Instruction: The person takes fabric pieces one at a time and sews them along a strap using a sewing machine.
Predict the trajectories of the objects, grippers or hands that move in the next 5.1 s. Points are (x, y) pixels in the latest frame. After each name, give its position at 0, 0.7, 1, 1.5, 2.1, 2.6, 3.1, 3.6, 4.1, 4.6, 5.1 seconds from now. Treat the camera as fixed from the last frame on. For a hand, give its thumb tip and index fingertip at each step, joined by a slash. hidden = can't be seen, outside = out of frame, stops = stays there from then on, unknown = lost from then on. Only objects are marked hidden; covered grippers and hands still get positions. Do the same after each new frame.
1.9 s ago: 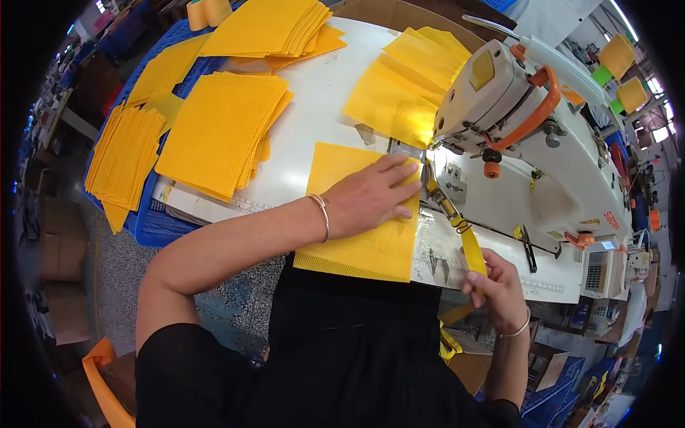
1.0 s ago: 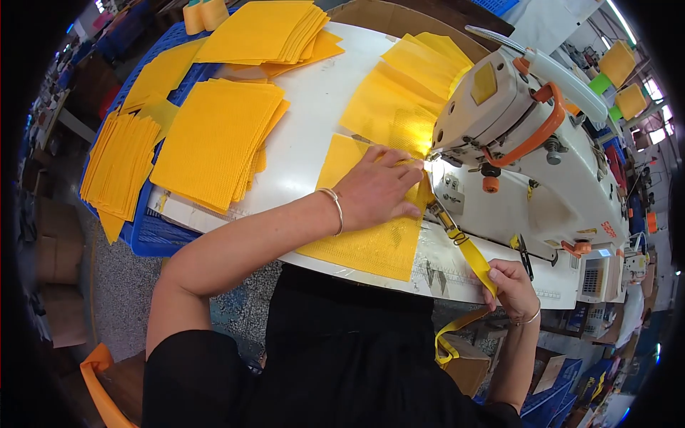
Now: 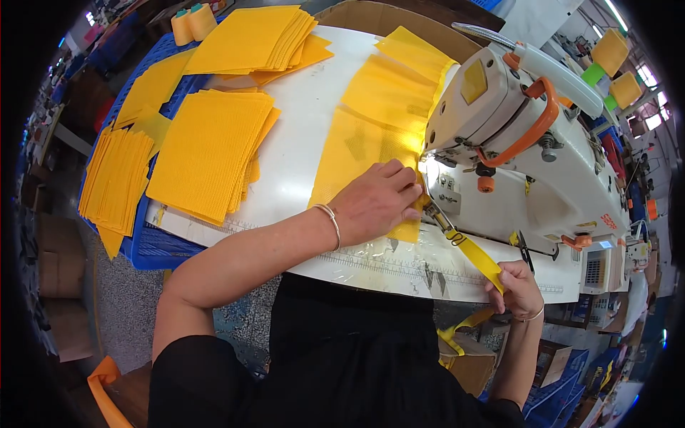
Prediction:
yellow strap: (482, 261) (480, 260) (480, 260) (476, 258) (465, 266) (446, 281) (446, 281) (446, 281) (469, 266) (481, 260) (487, 263)
yellow fabric piece: (369, 177) (376, 140) (380, 129) (382, 117) stops
yellow fabric piece: (208, 153) (208, 153) (208, 153) (208, 153) (205, 154) (198, 146) (155, 91) (352, 228) (360, 217) (365, 208) (367, 185)
left hand: (416, 211)/(418, 191) (408, 207)/(411, 190) (407, 205)/(411, 183) (407, 201)/(409, 177) (212, 148)/(209, 140) (216, 138)/(214, 136) (149, 81)/(155, 79) (396, 222)/(401, 193) (406, 212)/(411, 179) (412, 205)/(416, 177) (411, 208)/(417, 186)
right hand: (499, 272)/(487, 288) (500, 276)/(489, 289) (500, 276)/(488, 289) (496, 275)/(487, 288) (398, 267)/(396, 242) (274, 155)/(248, 133) (248, 199)/(227, 173) (469, 273)/(473, 254) (478, 269)/(470, 265) (495, 271)/(485, 278) (501, 288)/(493, 295)

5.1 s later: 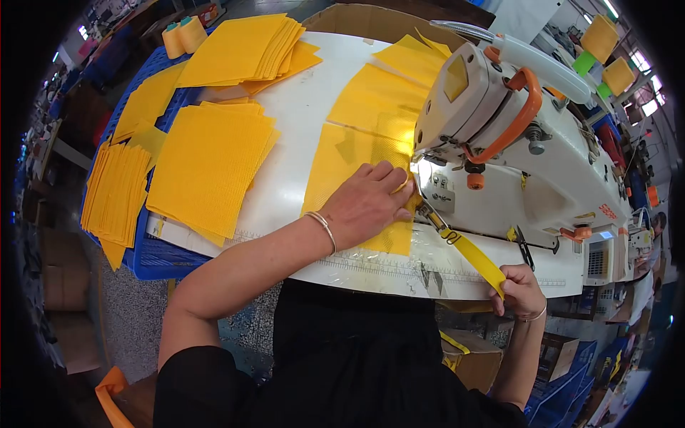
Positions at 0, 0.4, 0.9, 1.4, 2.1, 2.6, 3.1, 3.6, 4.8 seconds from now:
yellow strap: (479, 261) (481, 263) (483, 269) (481, 264) (464, 271) (450, 274) (420, 279) (420, 279) (472, 262)
yellow fabric piece: (359, 188) (361, 167) (363, 143) (366, 132) (369, 121) stops
yellow fabric piece: (212, 171) (212, 171) (212, 171) (212, 171) (212, 171) (203, 163) (185, 164) (346, 231) (358, 214)
left hand: (403, 209)/(408, 186) (402, 212)/(408, 193) (404, 210)/(403, 194) (404, 205)/(404, 187) (346, 210)/(355, 169) (204, 147)/(206, 148) (149, 118)/(154, 113) (384, 217)/(390, 193) (404, 203)/(405, 175)
right hand: (499, 284)/(492, 292) (505, 294)/(497, 298) (508, 312)/(502, 313) (503, 294)/(497, 297) (491, 291)/(487, 288) (331, 228)/(309, 206) (244, 232)/(232, 207) (456, 276)/(470, 241) (491, 266)/(477, 276)

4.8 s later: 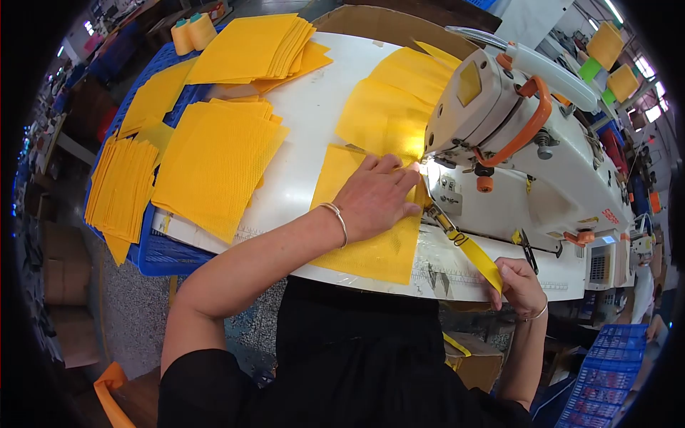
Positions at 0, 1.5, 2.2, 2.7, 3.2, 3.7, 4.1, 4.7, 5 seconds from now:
yellow strap: (481, 262) (488, 263) (481, 263) (477, 278) (457, 289) (463, 270) (478, 261) stops
yellow fabric piece: (367, 214) (375, 140) (379, 126) (382, 120) stops
yellow fabric piece: (219, 169) (219, 169) (219, 169) (223, 163) (212, 149) (355, 219) (356, 224) (365, 218) (364, 217)
left hand: (413, 205)/(415, 177) (410, 207)/(418, 193) (412, 206)/(417, 183) (224, 132)/(215, 119) (184, 120)/(179, 94) (336, 182)/(335, 146) (400, 224)/(407, 191) (411, 217)/(411, 184) (413, 216)/(413, 181)
right hand: (497, 268)/(483, 278) (508, 280)/(496, 293) (503, 279)/(494, 289) (493, 288)/(490, 287) (475, 289)/(475, 277) (469, 278)/(475, 238) (491, 275)/(477, 270) (493, 272)/(480, 274) (499, 273)/(485, 279)

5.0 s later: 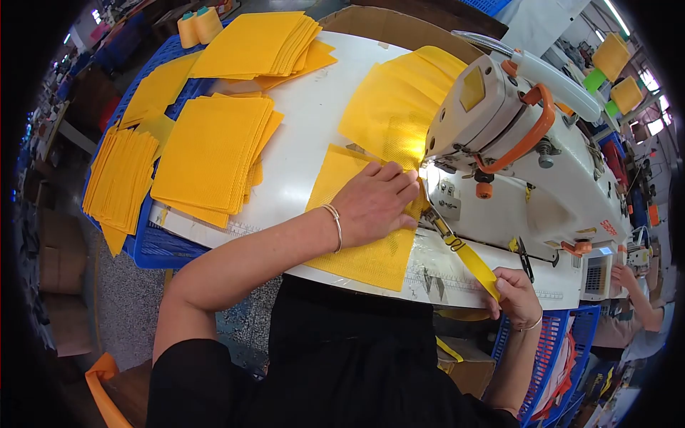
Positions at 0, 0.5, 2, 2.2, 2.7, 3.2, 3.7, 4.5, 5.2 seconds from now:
yellow strap: (477, 269) (480, 269) (486, 271) (485, 268) (481, 263) hidden hidden (460, 275) (473, 270)
yellow fabric piece: (362, 218) (366, 202) (376, 139) (379, 129) (380, 123) stops
yellow fabric piece: (211, 152) (211, 152) (211, 152) (211, 152) (211, 152) (209, 151) (164, 139) (352, 226) (362, 219)
left hand: (411, 219)/(413, 185) (412, 215)/(415, 190) (412, 211)/(414, 192) (411, 209)/(414, 189) (402, 206)/(409, 176) (223, 142)/(221, 139) (159, 116)/(165, 109) (393, 224)/(402, 192) (409, 216)/(417, 182)
right hand: (494, 280)/(481, 286) (498, 286)/(489, 298) (510, 297)/(502, 305) (507, 289)/(500, 298) (493, 283)/(486, 289) (405, 262)/(400, 246) (251, 162)/(222, 139) (462, 279)/(470, 253) (480, 274)/(469, 274)

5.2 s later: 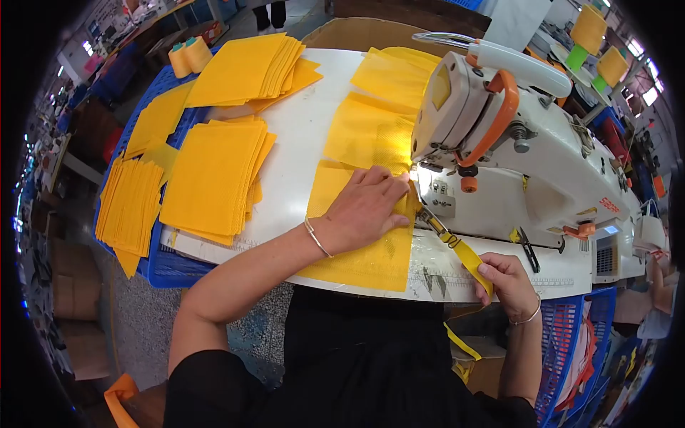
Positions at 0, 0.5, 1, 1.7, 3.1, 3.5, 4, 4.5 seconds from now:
yellow strap: (472, 264) (475, 264) (475, 263) (476, 263) (465, 277) hidden hidden hidden
yellow fabric piece: (359, 226) (362, 205) (364, 176) (364, 152) (367, 138) stops
yellow fabric piece: (212, 178) (212, 178) (212, 178) (212, 178) (212, 178) (212, 178) (204, 177) (144, 158)
left hand: (403, 218)/(407, 184) (403, 215)/(408, 191) (403, 216)/(411, 196) (404, 213)/(410, 192) (217, 179)/(221, 153) (215, 173)/(212, 157) (214, 167)/(212, 168) (137, 155)/(146, 143)
right hand: (479, 267)/(469, 269) (486, 276)/(480, 286) (487, 278)/(483, 288) (489, 278)/(483, 288) (478, 285)/(478, 282) (395, 283)/(398, 269) (287, 214)/(278, 202) (246, 189)/(218, 173)

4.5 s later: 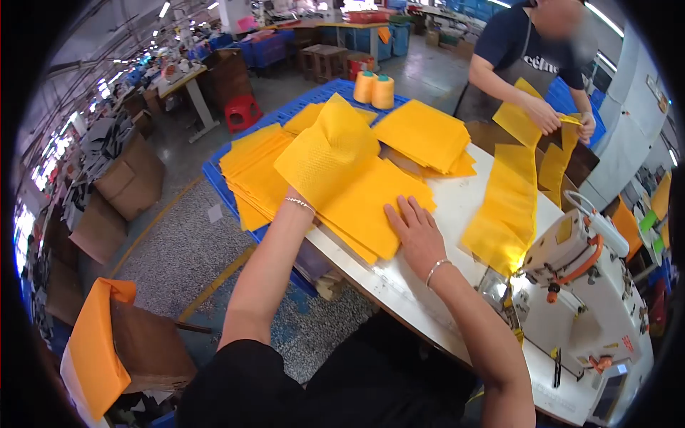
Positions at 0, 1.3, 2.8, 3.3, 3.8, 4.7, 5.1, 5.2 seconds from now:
yellow fabric piece: (326, 152) (458, 305) (464, 304) stops
left hand: (326, 146)/(333, 141) (488, 309)/(503, 289) stops
right hand: (402, 232)/(389, 207) (517, 365)/(509, 359) (515, 365)/(502, 366) (520, 365)/(507, 366) (518, 365)/(505, 366) (520, 364)/(511, 363) stops

